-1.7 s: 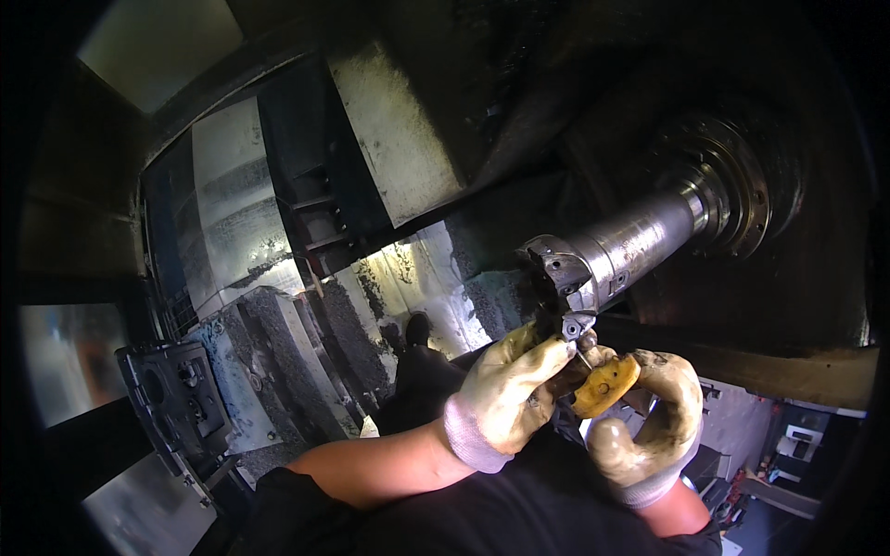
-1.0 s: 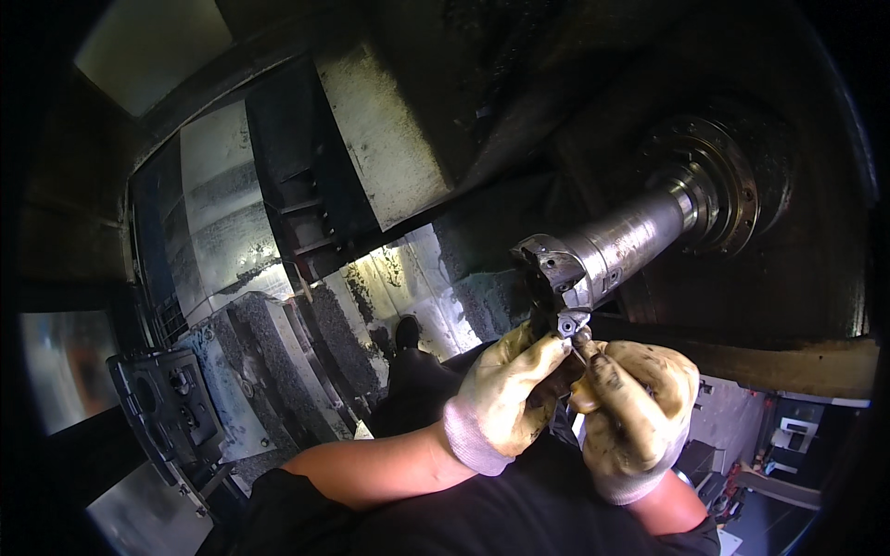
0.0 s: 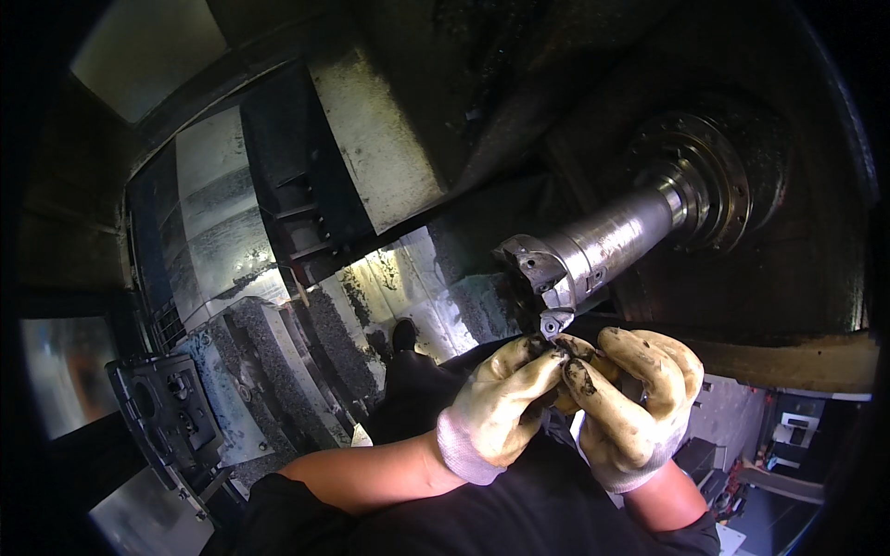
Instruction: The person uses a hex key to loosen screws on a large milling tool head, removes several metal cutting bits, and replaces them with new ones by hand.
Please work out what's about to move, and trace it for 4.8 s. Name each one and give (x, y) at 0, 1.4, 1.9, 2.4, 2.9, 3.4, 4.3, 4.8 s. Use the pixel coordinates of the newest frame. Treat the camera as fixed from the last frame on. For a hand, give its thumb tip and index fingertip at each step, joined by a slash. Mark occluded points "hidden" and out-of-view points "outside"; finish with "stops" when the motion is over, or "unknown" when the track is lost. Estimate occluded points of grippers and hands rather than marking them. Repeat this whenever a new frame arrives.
yellow T-handle hex key: (573, 389) (583, 388) (578, 373) (587, 379) (577, 372) (579, 376) (589, 379) (579, 382)
left hand: (540, 397)/(574, 352) (547, 400)/(569, 353) (546, 383)/(564, 335) (539, 351)/(563, 336) (542, 400)/(568, 343) (547, 403)/(573, 346) (548, 402)/(566, 347) (554, 390)/(564, 342)
right hand: (582, 390)/(583, 367) (585, 409)/(625, 360) (552, 421)/(543, 399) (574, 398)/(606, 341) (558, 419)/(548, 395) (572, 404)/(595, 354) (578, 411)/(582, 383) (577, 395)/(583, 370)

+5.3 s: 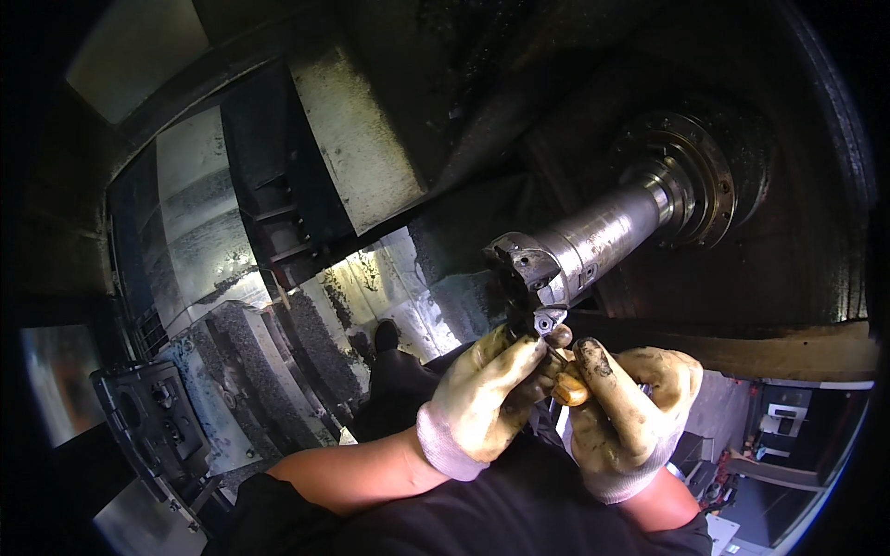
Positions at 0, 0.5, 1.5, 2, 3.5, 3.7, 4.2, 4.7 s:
small dark cutting insert with screw: hidden (512, 320) (510, 323) (507, 329) (575, 413) (572, 410) (577, 415) (581, 434)
left hand: (541, 371)/(555, 346) (496, 315)/(529, 312) (489, 323)/(524, 312) (491, 325)/(518, 316) (570, 422)/(588, 395) (555, 418)/(585, 391) (557, 425)/(593, 390) (565, 450)/(612, 398)
right hand: (581, 409)/(588, 354) (577, 403)/(584, 353) (574, 413)/(576, 370) (558, 398)/(564, 361) (581, 446)/(581, 434) (584, 441)/(588, 429) (589, 445)/(604, 429) (599, 460)/(602, 451)

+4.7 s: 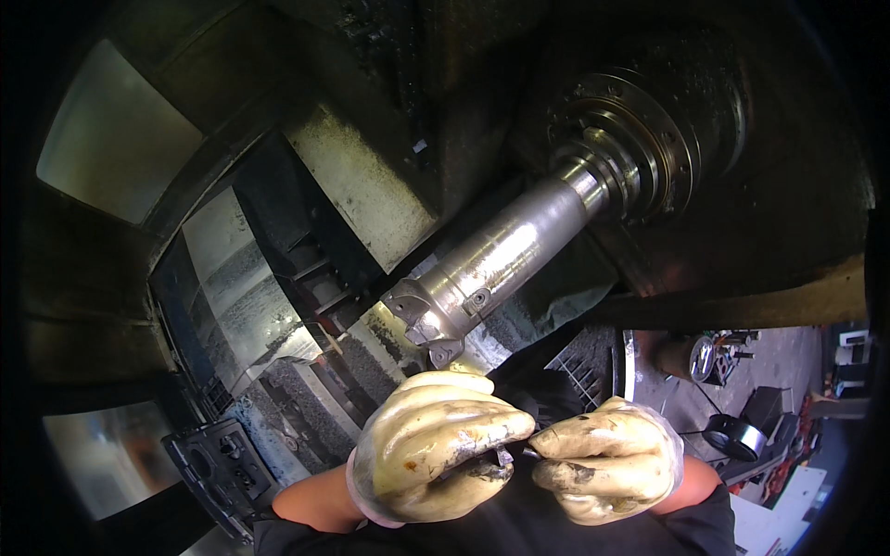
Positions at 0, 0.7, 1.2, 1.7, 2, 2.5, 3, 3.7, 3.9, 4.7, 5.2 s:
yellow T-handle hex key: hidden hidden hidden hidden (627, 432) (585, 447) (580, 465) (553, 448) (544, 446) (539, 466) (543, 456)
small dark cutting insert with screw: (505, 455) (514, 445) (520, 449) (523, 458) (516, 447) (502, 463) (503, 489) (478, 457) (474, 471) (454, 489) (456, 476)
left hand: (503, 467)/(526, 421) (505, 451)/(521, 418) (508, 463)/(524, 421) (511, 466)/(533, 420) (506, 455)/(521, 420) (500, 480)/(506, 444) (509, 504)/(516, 460) (486, 462)/(480, 432) (484, 472)/(478, 442) (474, 502)/(459, 451) (474, 484)/(463, 437)
right hand: (547, 477)/(536, 471) (550, 479)/(538, 465) (554, 481)/(543, 465) (555, 479)/(543, 463) (568, 456)/(548, 430) (565, 451)/(528, 412) (563, 469)/(518, 430) (552, 425)/(504, 404) (539, 416)/(493, 404) (523, 478)/(486, 439) (526, 478)/(497, 449)

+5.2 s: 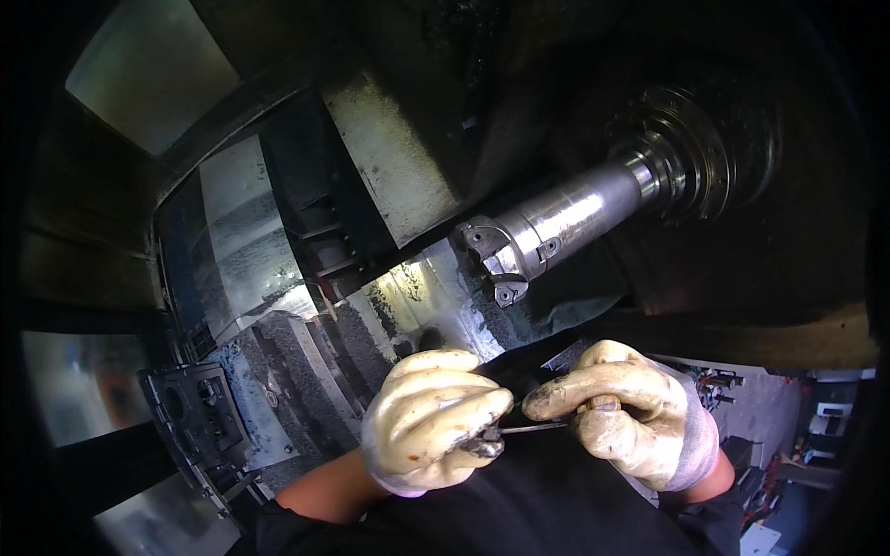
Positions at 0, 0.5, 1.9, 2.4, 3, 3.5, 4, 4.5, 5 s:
yellow T-handle hex key: (595, 411) (576, 367) (535, 374) (545, 371) (543, 372) (566, 373) (561, 367) (553, 394) (558, 387)
small dark cutting insert with screw: (491, 435) (496, 359) (503, 311) (510, 308) (516, 323) (519, 324) hidden hidden hidden
left hand: (509, 444)/(504, 393) (496, 365)/(503, 326) (500, 316)/(498, 312) (499, 326)/(491, 313) (491, 319)/(511, 311) (498, 330)/(532, 332) (513, 346)/(555, 336) (520, 358)/(552, 353) (511, 344)/(538, 341)
right hand: (576, 434)/(547, 403) (552, 385)/(548, 348) (524, 384)/(527, 347) (537, 381)/(536, 331) (553, 391)/(540, 341) (564, 376)/(571, 319) (549, 365)/(594, 300) (574, 411)/(574, 359) (559, 415)/(578, 370)

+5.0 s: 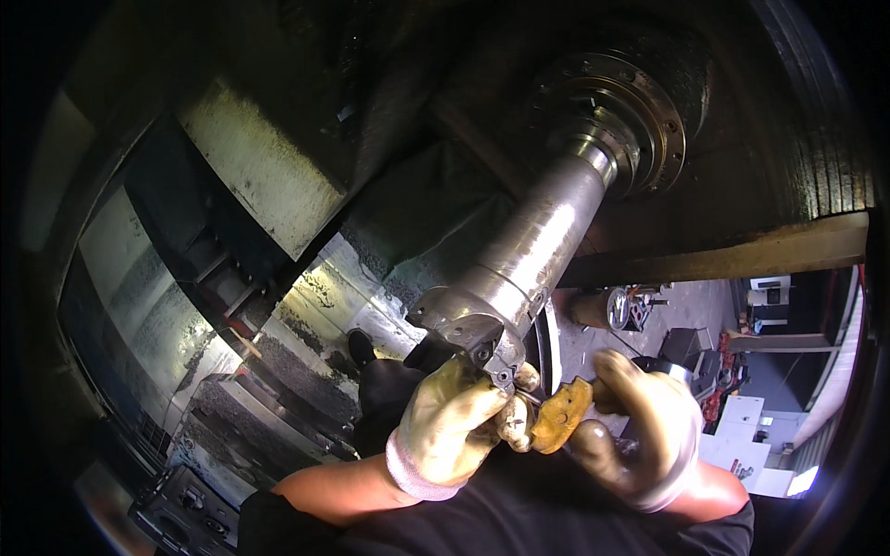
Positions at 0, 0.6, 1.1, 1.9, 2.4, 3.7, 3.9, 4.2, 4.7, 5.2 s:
yellow T-handle hex key: (560, 416) (559, 414) (566, 413) (585, 411) (575, 407) (576, 405) (573, 411) (572, 410) (558, 415) (545, 414)
left hand: (491, 384)/(514, 368) (490, 385)/(522, 374) (511, 389)/(529, 359) (522, 380)/(541, 388) (515, 376)/(531, 383) (507, 378)/(531, 380) (508, 376)/(528, 382) (507, 377)/(530, 381) (495, 385)/(518, 382) (483, 378)/(509, 368)
right hand: (572, 441)/(574, 393) (585, 425)/(592, 376) (583, 421)/(590, 388) (598, 404)/(593, 388) (581, 426)/(583, 374) (577, 454)/(580, 408) (588, 416)/(586, 381) (593, 416)/(590, 380) (580, 423)/(596, 383) (574, 431)/(576, 388)

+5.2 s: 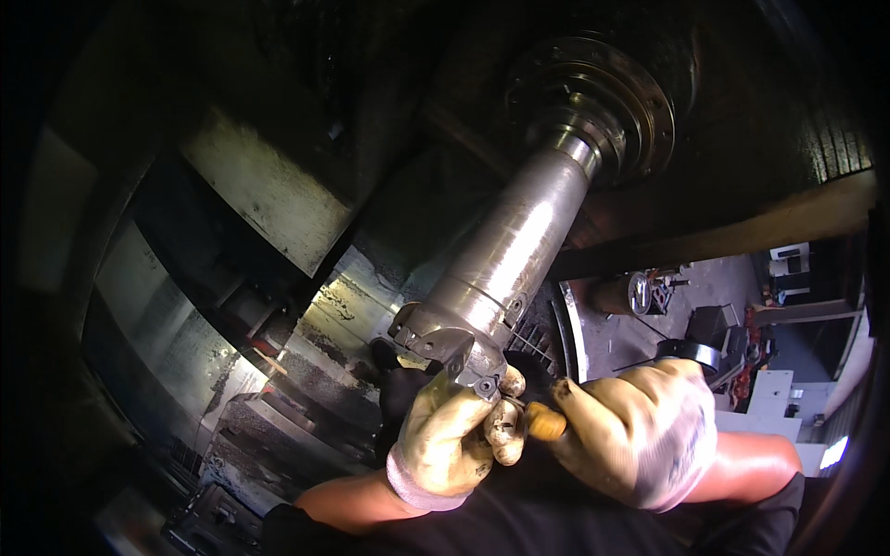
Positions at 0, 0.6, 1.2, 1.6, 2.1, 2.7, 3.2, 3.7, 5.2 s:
yellow T-handle hex key: (544, 421) (557, 415) (564, 419) (549, 409) (535, 399) (527, 400) (525, 404) (533, 397) (517, 405)
left hand: (480, 388)/(507, 375) (484, 391)/(512, 380) (502, 399)/(521, 376) (506, 402)/(525, 397) (475, 409)/(473, 392) (470, 385)/(476, 367) (473, 381)/(481, 363) (463, 379)/(463, 368) (467, 370)/(471, 362)
right hand: (577, 435)/(573, 393) (579, 421)/(577, 444) (577, 405)/(562, 440) (554, 428)/(537, 398) (545, 409)/(511, 412) (529, 426)/(503, 405) (484, 432)/(527, 431) (514, 438)/(523, 427) (508, 446)/(519, 407)

